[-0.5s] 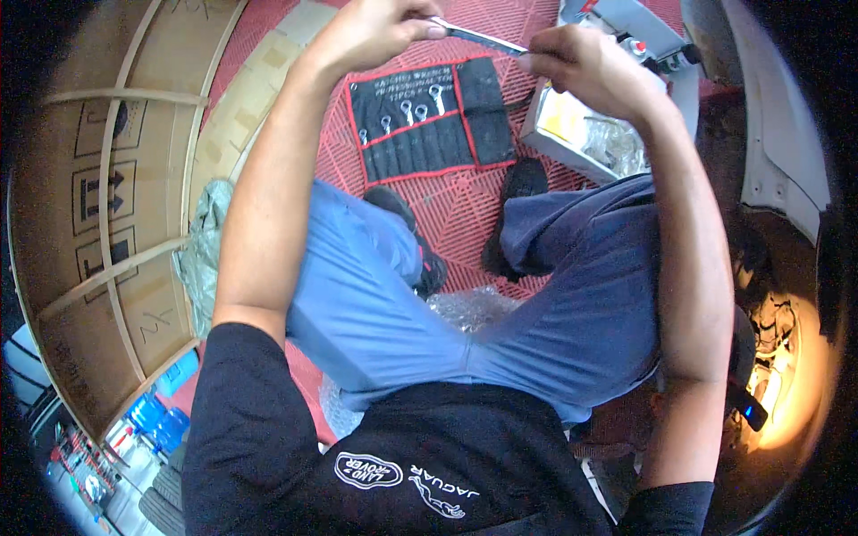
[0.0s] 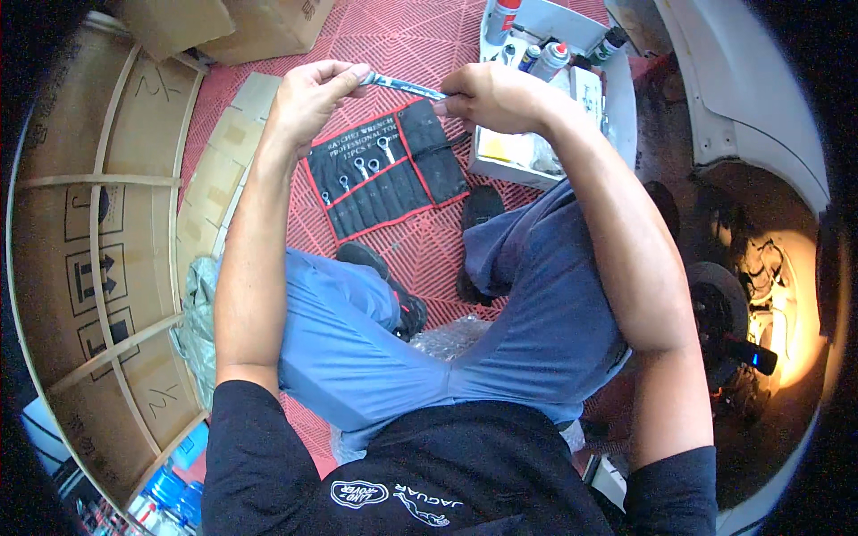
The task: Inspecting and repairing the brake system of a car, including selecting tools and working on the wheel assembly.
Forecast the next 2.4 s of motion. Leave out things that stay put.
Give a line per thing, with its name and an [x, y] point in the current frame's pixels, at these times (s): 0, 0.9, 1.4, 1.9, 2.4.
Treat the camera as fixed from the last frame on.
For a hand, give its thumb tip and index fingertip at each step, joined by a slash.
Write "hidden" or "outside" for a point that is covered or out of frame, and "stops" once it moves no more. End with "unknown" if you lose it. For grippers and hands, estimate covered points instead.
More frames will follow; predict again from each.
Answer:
silver combination wrench: [402, 86] [711, 240] [757, 292] [768, 284] hidden
left hand: [362, 69]/[365, 75] [358, 120]/[361, 117] [348, 165]/[344, 160] [313, 180]/[306, 182] [330, 181]/[324, 180]
right hand: [440, 105]/[457, 103] [648, 119]/[641, 109] [768, 291]/[768, 294] [768, 298]/[769, 307] [756, 316]/[760, 317]

